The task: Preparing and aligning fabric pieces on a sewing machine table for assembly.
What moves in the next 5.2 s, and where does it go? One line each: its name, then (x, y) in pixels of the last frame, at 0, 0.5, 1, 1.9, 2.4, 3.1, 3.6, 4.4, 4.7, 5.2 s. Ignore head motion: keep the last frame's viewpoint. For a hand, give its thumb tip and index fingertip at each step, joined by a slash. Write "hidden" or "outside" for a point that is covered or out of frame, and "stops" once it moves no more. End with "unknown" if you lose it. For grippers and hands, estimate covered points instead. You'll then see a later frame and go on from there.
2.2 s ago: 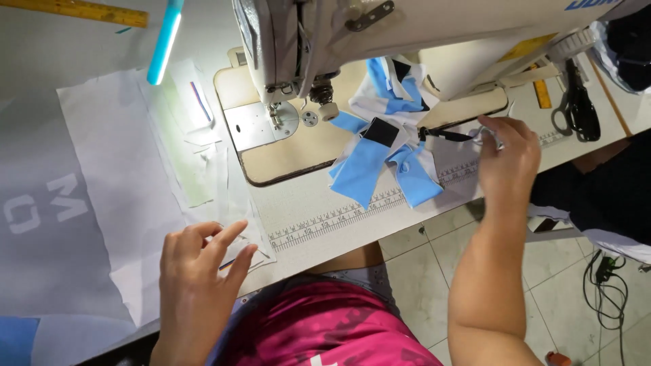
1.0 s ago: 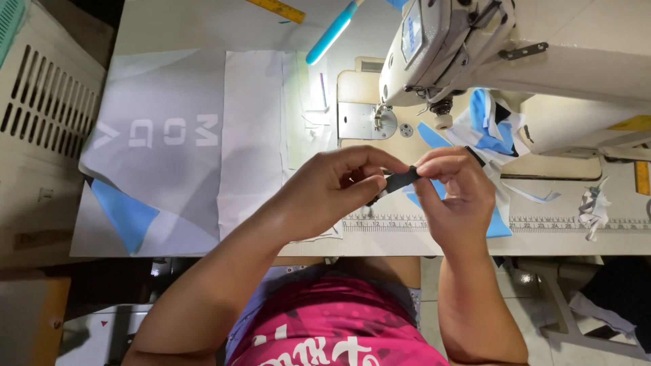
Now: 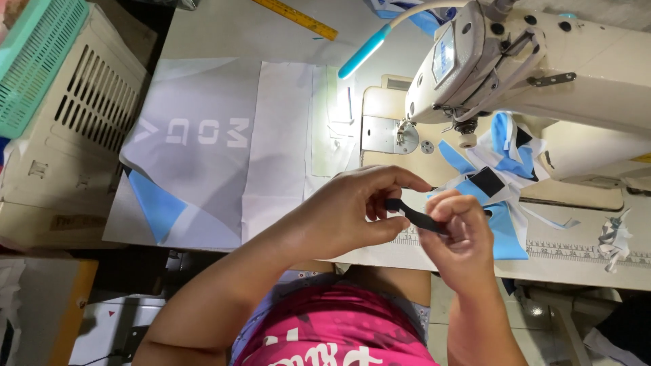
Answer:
narrow black and blue fabric strip: (417, 218) (375, 208) (353, 196) (349, 167) (349, 168) (351, 168) (351, 167) (361, 168) (354, 176) (351, 184)
left hand: (403, 221)/(422, 188) (385, 186)/(404, 175) (336, 158)/(354, 145) (348, 120)/(363, 114) (344, 106)/(359, 119) (349, 167)/(346, 160) (347, 144)/(348, 141) (380, 144)/(369, 142) (366, 122)/(352, 134) (345, 133)/(354, 139)
right hand: (416, 222)/(437, 220) (383, 217)/(374, 210) (363, 219)/(359, 196) (352, 212)/(353, 184) (353, 213)/(352, 187) (363, 201)/(358, 196) (356, 196)/(356, 195) (354, 186)/(364, 158) (351, 201)/(343, 188) (353, 208)/(345, 198)

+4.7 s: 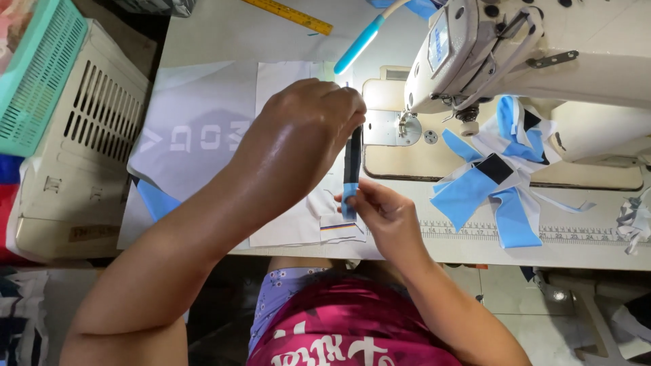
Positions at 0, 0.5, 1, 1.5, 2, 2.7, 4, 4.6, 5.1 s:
wide black and blue fabric strip: (475, 186) (475, 186) (475, 186) (475, 186) (475, 186) (475, 186) (422, 241) (426, 227) (424, 232)
left hand: (358, 116)/(344, 129) (344, 128)/(353, 133) (339, 118)/(352, 122) (337, 117)/(351, 120) (345, 174)/(349, 169) (355, 203)/(356, 201) (426, 224)/(440, 212) (430, 236)/(462, 219) (413, 217)/(427, 206)
right hand: (352, 196)/(343, 183) (356, 203)/(347, 193) (357, 197)/(349, 185) (353, 208)/(347, 195) (399, 235)/(389, 221) (427, 237)/(416, 218) (407, 286)/(407, 278) (421, 258)/(451, 268) (416, 251)/(416, 256)

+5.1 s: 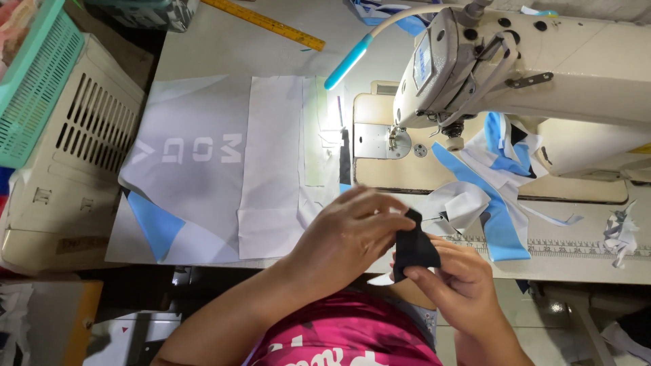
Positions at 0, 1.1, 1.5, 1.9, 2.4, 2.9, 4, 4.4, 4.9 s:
wide black and blue fabric strip: (413, 249) (372, 213) (326, 224) (330, 182) (334, 173) (337, 172) (340, 157) (340, 155) (342, 150)
left hand: (400, 235)/(412, 225) (374, 172)/(385, 161) (308, 172)/(320, 166) (326, 130)/(328, 121) (334, 122)/(340, 109) (341, 121)/(346, 109) (335, 98)/(337, 95) (332, 104)/(335, 98) (336, 91)/(336, 91)
right hand: (403, 269)/(403, 274) (372, 223)/(373, 211) (336, 256)/(337, 215) (344, 225)/(335, 200) (349, 220)/(340, 201) (350, 226)/(342, 208) (355, 203)/(350, 183) stops

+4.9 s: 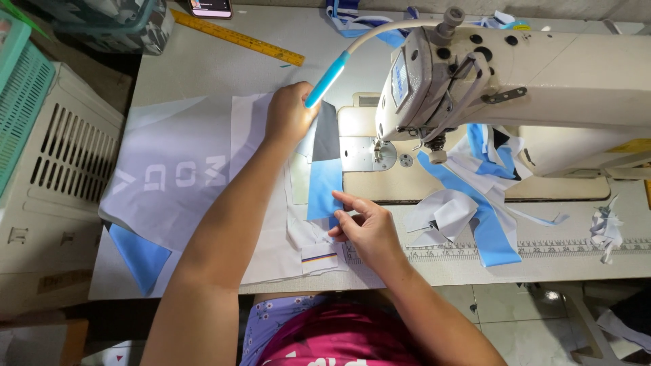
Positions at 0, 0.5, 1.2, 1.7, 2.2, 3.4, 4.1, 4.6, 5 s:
left hand: (316, 103)/(316, 103) (308, 104)/(315, 96) (321, 101)/(318, 91) (313, 75)/(323, 75) (321, 99)/(327, 78) (324, 101)/(318, 96) (326, 186)/(328, 155) (316, 206)/(315, 201) (313, 200)/(310, 198)
right hand: (340, 216)/(334, 195) (339, 211)/(333, 190) (338, 207)/(332, 187) (335, 204)/(330, 184) (336, 204)/(330, 182) (337, 202)/(333, 185) (431, 222)/(429, 202) (371, 220)/(365, 215) (386, 226)/(381, 218)

